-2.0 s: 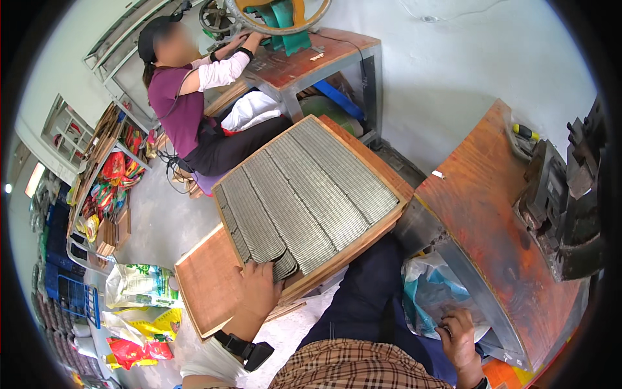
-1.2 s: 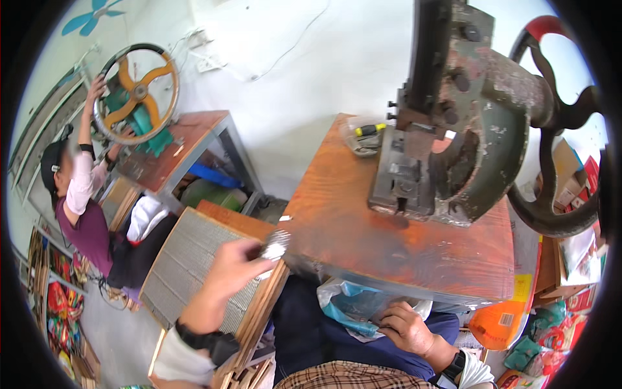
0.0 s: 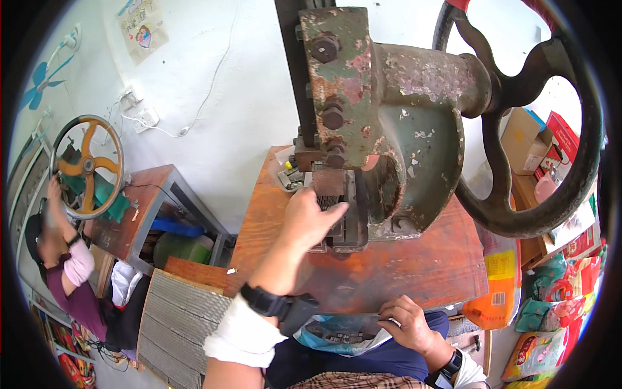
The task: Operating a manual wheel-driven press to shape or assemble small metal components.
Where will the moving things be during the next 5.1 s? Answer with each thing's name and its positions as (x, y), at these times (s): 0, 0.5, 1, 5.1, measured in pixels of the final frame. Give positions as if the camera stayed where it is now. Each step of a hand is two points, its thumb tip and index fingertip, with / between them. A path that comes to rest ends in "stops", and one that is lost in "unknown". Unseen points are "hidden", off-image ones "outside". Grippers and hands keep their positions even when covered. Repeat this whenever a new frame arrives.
stack of curved metal strips: (327, 203) (331, 206) (336, 205) (274, 215)
left hand: (343, 205)/(325, 195) (316, 200)/(319, 182) (315, 200)/(316, 178) (273, 223)/(271, 218)
right hand: (380, 324)/(384, 318) (337, 222)/(347, 207) (328, 218)/(349, 183) (455, 292)/(456, 286)

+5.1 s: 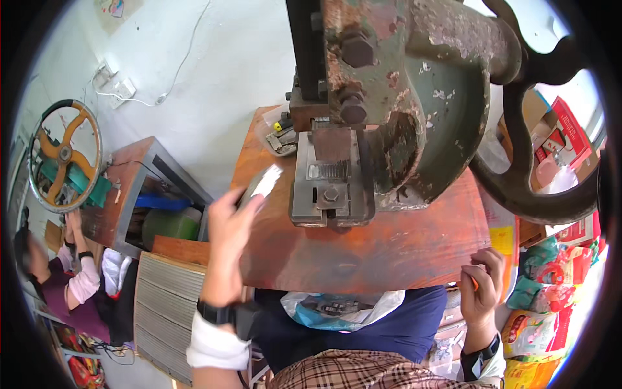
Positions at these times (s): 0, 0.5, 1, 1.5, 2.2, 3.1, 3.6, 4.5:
stack of curved metal strips: (262, 185) (292, 241) (282, 238) (247, 281) hidden hidden hidden hidden
stack of curved metal strips: hidden hidden hidden hidden hidden (207, 369) (208, 286) (316, 170)
blue and white plastic bag: (340, 308) (340, 308) (340, 308) (340, 308) (332, 313) (322, 310) (330, 313) (341, 314)
left hand: (262, 195)/(258, 187) (302, 250)/(274, 231) (292, 246)/(271, 238) (224, 270)/(258, 274) (217, 362)/(204, 357) (218, 378)/(201, 372) (219, 299)/(208, 285) (305, 161)/(316, 147)
right hand: (468, 274)/(471, 268) (423, 256)/(428, 243) (425, 256)/(429, 248) (429, 256)/(432, 250) (368, 335)/(363, 327) (347, 336)/(341, 329) (350, 335)/(346, 327) (372, 326)/(368, 315)

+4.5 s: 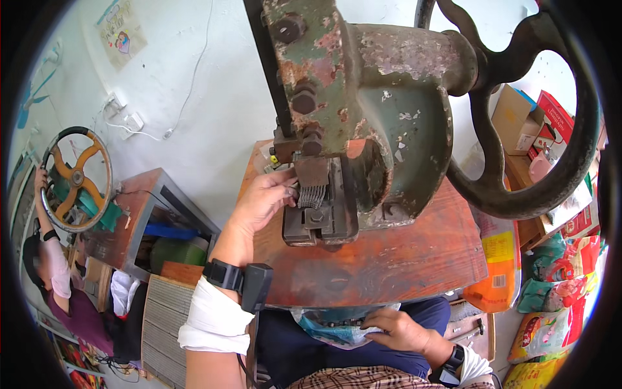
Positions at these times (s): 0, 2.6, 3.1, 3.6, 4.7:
stack of curved metal strips: (311, 195) (324, 191) (322, 194) (309, 179) hidden
blue and white plastic bag: (340, 326) (336, 321) (336, 321) (336, 321) (355, 325)
left hand: (301, 188)/(310, 176) (309, 189)/(317, 174) (329, 211)/(326, 179) (321, 188)/(305, 177) (330, 341)/(322, 337)

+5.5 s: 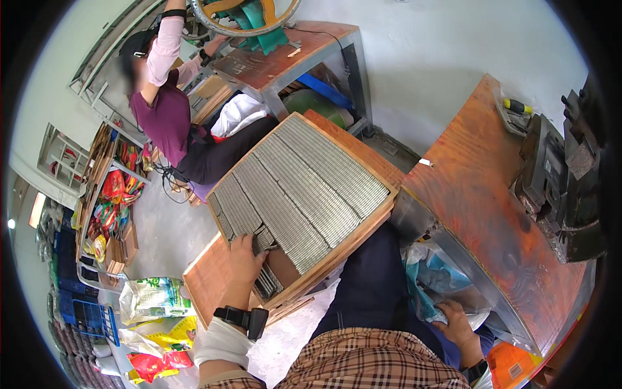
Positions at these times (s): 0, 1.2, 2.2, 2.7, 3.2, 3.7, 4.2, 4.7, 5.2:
stack of curved metal strips: (262, 239) (265, 237) (447, 204) (544, 175) (546, 178) (545, 179) stops
blue and white plastic bag: (439, 284) (445, 285) (436, 291) (465, 297) stops
left hand: (266, 252)/(253, 237) (267, 248)/(253, 237) (553, 172)/(542, 152) (544, 160)/(544, 147) (537, 154)/(545, 141) (533, 162)/(543, 145) (530, 164)/(542, 149) (531, 168)/(540, 151) (533, 171)/(541, 151)
right hand: (433, 327)/(438, 307) (431, 325)/(437, 307) (434, 328)/(443, 311) (523, 293)/(537, 277) (540, 186)/(562, 177) (544, 194)/(564, 176) (546, 193)/(563, 181) (545, 191)/(564, 176) unknown

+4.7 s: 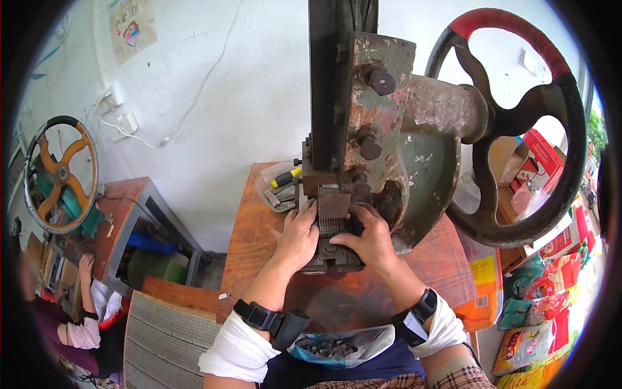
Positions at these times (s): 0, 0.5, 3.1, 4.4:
stack of curved metal strips: (331, 227) (335, 226) (316, 225) (298, 295)
left hand: (315, 226)/(317, 203) (317, 227)/(317, 203) (326, 231)/(306, 216) (299, 307)/(283, 281)
right hand: (333, 238)/(347, 206) (552, 48)/(546, 58) (560, 218)/(559, 206) (321, 321)/(309, 299)

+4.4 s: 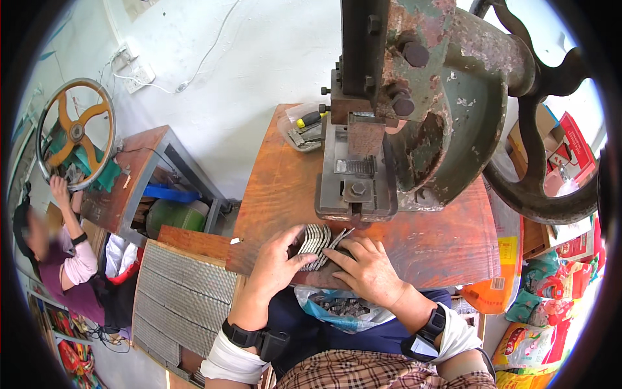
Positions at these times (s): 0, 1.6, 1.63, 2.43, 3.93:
stack of curved metal strips: (317, 245) (327, 237) (327, 237) (327, 237) (318, 243)
single metal strip: (339, 239) (335, 257) (335, 256) (328, 259) hidden
left hand: (317, 258)/(302, 228) (335, 266)/(330, 250) (334, 266)/(330, 250) (313, 259)/(309, 255) (323, 260)/(300, 229)
right hand: (339, 277)/(329, 251) (343, 264)/(340, 253) (343, 263)/(340, 251) (353, 262)/(353, 248) (374, 259)/(374, 252)

